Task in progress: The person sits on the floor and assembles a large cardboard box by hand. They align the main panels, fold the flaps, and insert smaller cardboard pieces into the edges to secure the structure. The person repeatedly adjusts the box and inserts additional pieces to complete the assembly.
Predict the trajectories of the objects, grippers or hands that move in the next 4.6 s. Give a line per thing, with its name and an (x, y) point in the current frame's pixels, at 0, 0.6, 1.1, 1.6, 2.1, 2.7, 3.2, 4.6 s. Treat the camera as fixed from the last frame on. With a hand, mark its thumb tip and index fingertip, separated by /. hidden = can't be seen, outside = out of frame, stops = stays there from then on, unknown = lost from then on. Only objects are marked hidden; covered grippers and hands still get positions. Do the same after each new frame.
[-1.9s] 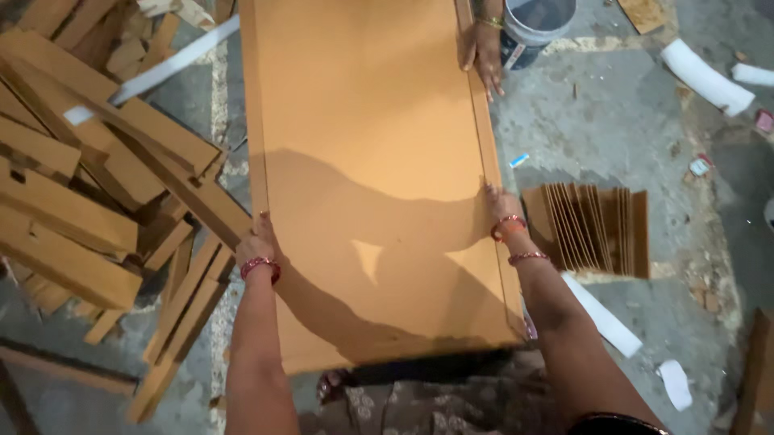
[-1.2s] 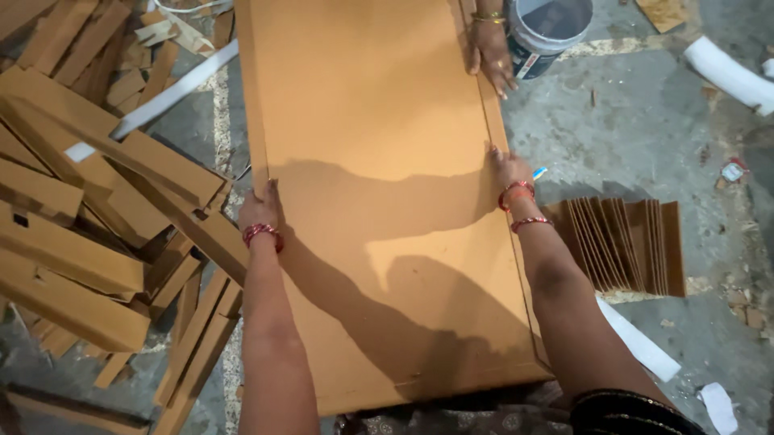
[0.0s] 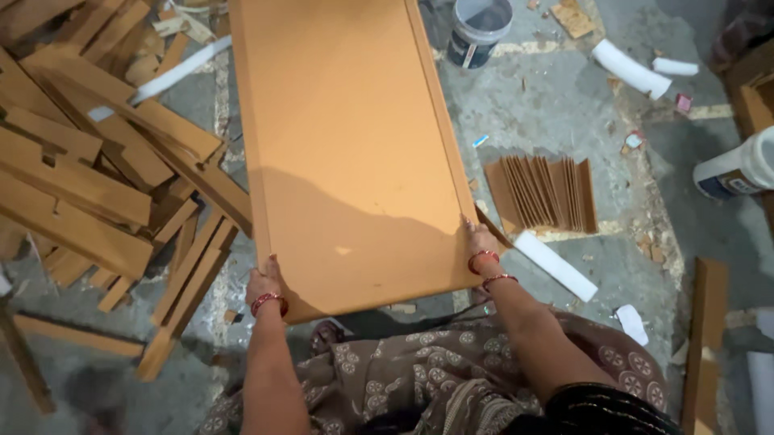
large flat cardboard box: (345, 127) (351, 136) (349, 135) (353, 142) (354, 132) (354, 130) (351, 146) (350, 165)
left hand: (274, 256)/(263, 274) (273, 246)/(266, 267) (274, 244)/(264, 265) (266, 193)/(261, 220) (260, 135)/(258, 162) (258, 132)/(255, 157) (257, 224)/(257, 244) (251, 254)/(248, 271)
right hand: (468, 214)/(474, 229) (466, 196)/(466, 211) (460, 212)/(463, 208) (458, 156)/(463, 172) (455, 116)/(459, 133) (456, 113)/(460, 132) (459, 184)/(470, 193) (461, 212)/(470, 218)

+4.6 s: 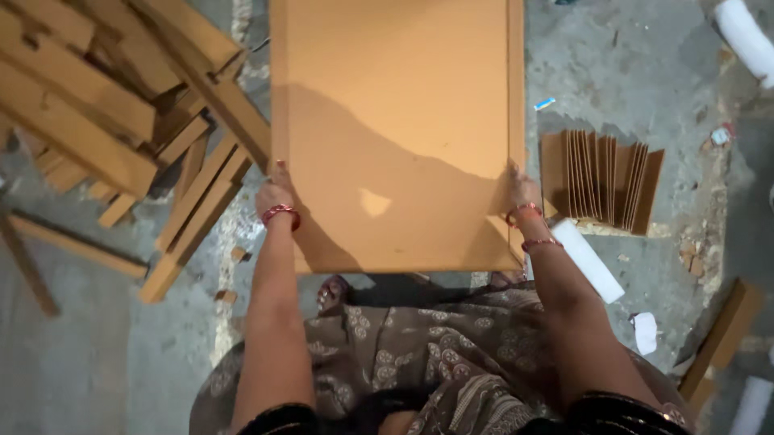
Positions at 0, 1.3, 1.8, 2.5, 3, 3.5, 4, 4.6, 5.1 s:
large flat cardboard box: (397, 85) (396, 74) (395, 82) (403, 60) (410, 38) (395, 62) (396, 60) (398, 49) (408, 30)
left hand: (278, 168)/(272, 184) (286, 115)/(277, 148) (281, 201)/(279, 218) (283, 121)/(277, 147) (295, 39)/(286, 67) (277, 135)/(271, 157) (281, 183)/(278, 200) (281, 108)/(274, 135) (299, 15)/(291, 50)
right hand: (507, 161)/(513, 168) (522, 116)/(518, 138) (517, 184)/(515, 200) (520, 113)/(517, 132) (522, 44)/(522, 62) (514, 115)/(512, 138) (509, 164)/(508, 179) (516, 98)/(515, 118) (525, 22)/(528, 44)

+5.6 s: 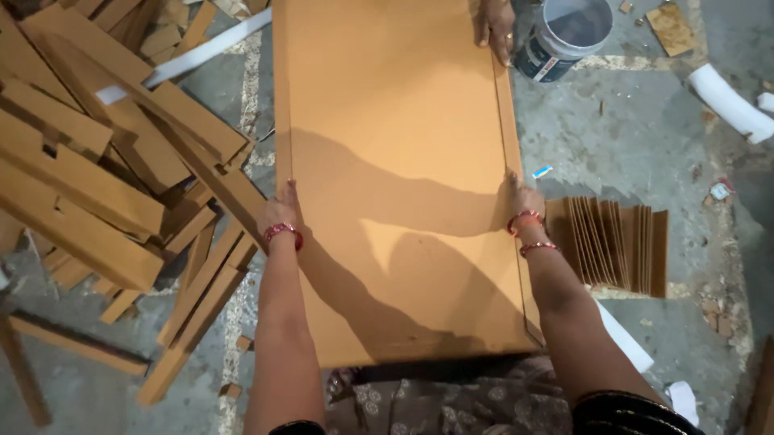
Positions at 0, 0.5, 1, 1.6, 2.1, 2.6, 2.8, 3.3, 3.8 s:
large flat cardboard box: (397, 151) (386, 143) (392, 196) (401, 222) (386, 216) (384, 192) (373, 186) (385, 170) (382, 178)
left hand: (292, 181)/(282, 200) (277, 290)/(269, 303) (304, 241)/(281, 225) (270, 344)/(260, 359) (250, 340)/(262, 339) (149, 341)/(138, 342) (209, 355)/(193, 353) (206, 358)/(198, 361) (224, 355)/(223, 356)
right hand: (512, 175)/(512, 189) (512, 277)/(516, 264) (501, 351)/(543, 332) (516, 344)/(530, 342) (497, 332)/(523, 315) (439, 315)/(463, 294) (395, 355)/(389, 325) (387, 367)/(382, 336) (389, 375)/(384, 337)

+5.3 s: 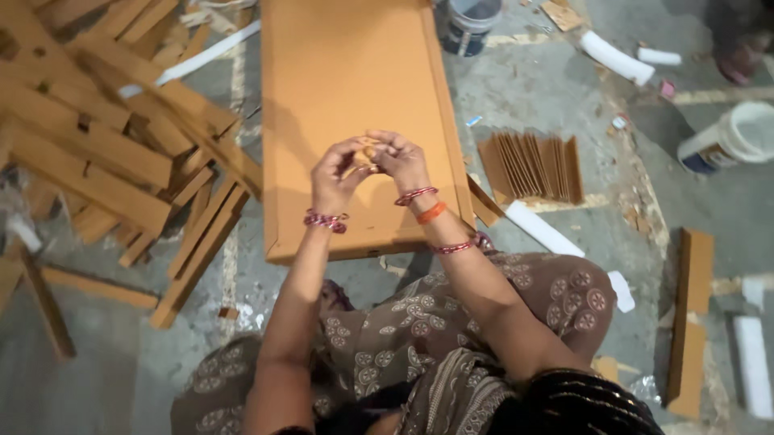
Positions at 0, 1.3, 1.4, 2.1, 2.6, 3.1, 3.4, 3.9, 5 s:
small folded cardboard piece: (369, 152) (398, 105) (406, 110) (423, 94) (401, 71) (355, 72) (343, 84) (357, 95) (367, 131)
flat white foam strip: (544, 232) (544, 232) (544, 232) (531, 233) (567, 63) (427, 85) (402, 105) (398, 130) (393, 131)
left hand: (368, 166)/(361, 143) (446, 97)/(433, 75) (449, 97)/(437, 78) (449, 79)/(438, 57) (419, 84)/(410, 48) (368, 108)/(353, 58) (363, 117)/(348, 67) (375, 128)/(364, 79) (377, 145)/(367, 108)
right hand: (376, 154)/(372, 135) (522, 230)/(530, 229) (534, 223)/(540, 217) (528, 235)/(539, 231) (582, 85)/(585, 71) (448, 127)/(461, 94) (429, 141)/(435, 99) (400, 162)/(411, 110) (394, 160)/(407, 137)

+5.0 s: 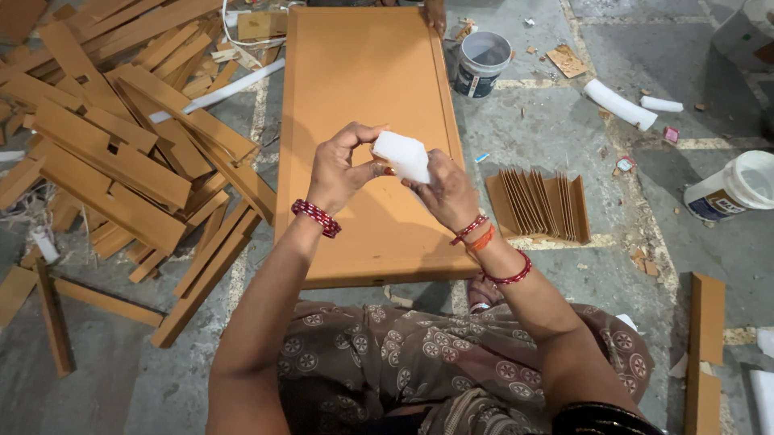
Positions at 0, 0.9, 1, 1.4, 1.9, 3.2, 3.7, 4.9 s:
small folded cardboard piece: (380, 160) (358, 137) (355, 135) (363, 142) (382, 161) (363, 162) (372, 182) (346, 148)
flat white foam strip: (405, 157) (466, 137) (453, 147) (418, 176) (426, 197) (443, 178) (446, 191) (432, 173)
left hand: (391, 166)/(384, 133) (361, 161)/(359, 121) (360, 159)/(358, 119) (370, 169)/(371, 126) (393, 178)/(392, 138) (368, 183)/(373, 146) (374, 194)/(379, 159) (343, 168)/(336, 131)
right hand: (406, 182)/(418, 162) (442, 156)/(470, 120) (432, 177)/(466, 125) (425, 185)/(414, 153) (410, 183)/(415, 169) (427, 190)/(424, 151) (420, 196)/(422, 165) (430, 186)/(446, 149)

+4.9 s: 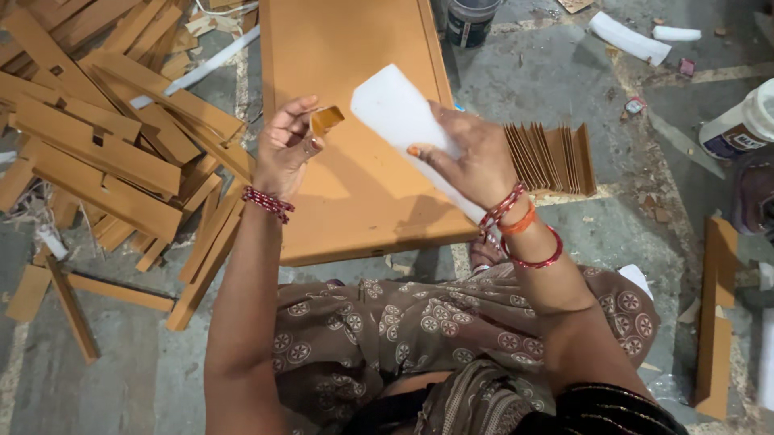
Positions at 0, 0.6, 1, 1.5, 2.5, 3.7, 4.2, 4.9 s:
small folded cardboard piece: (325, 120) (339, 140) (354, 135) (355, 132) (355, 126) (340, 130) (337, 139) (329, 123)
flat white foam strip: (417, 139) (395, 173) (399, 167) (393, 164) (399, 136) (392, 143) (381, 151) (425, 144)
left hand: (323, 141)/(313, 101) (353, 148)/(341, 124) (360, 146)/(349, 123) (353, 149)/(339, 138) (360, 141)/(343, 128) (352, 146)/(341, 118) (349, 153)/(340, 124) (338, 149)/(324, 109)
right hand: (415, 154)/(430, 111) (382, 168)/(404, 138) (387, 154)/(389, 132) (380, 163)/(388, 131) (392, 142)/(417, 117) (397, 167)/(397, 138) (393, 174)/(385, 142) (409, 143)/(430, 120)

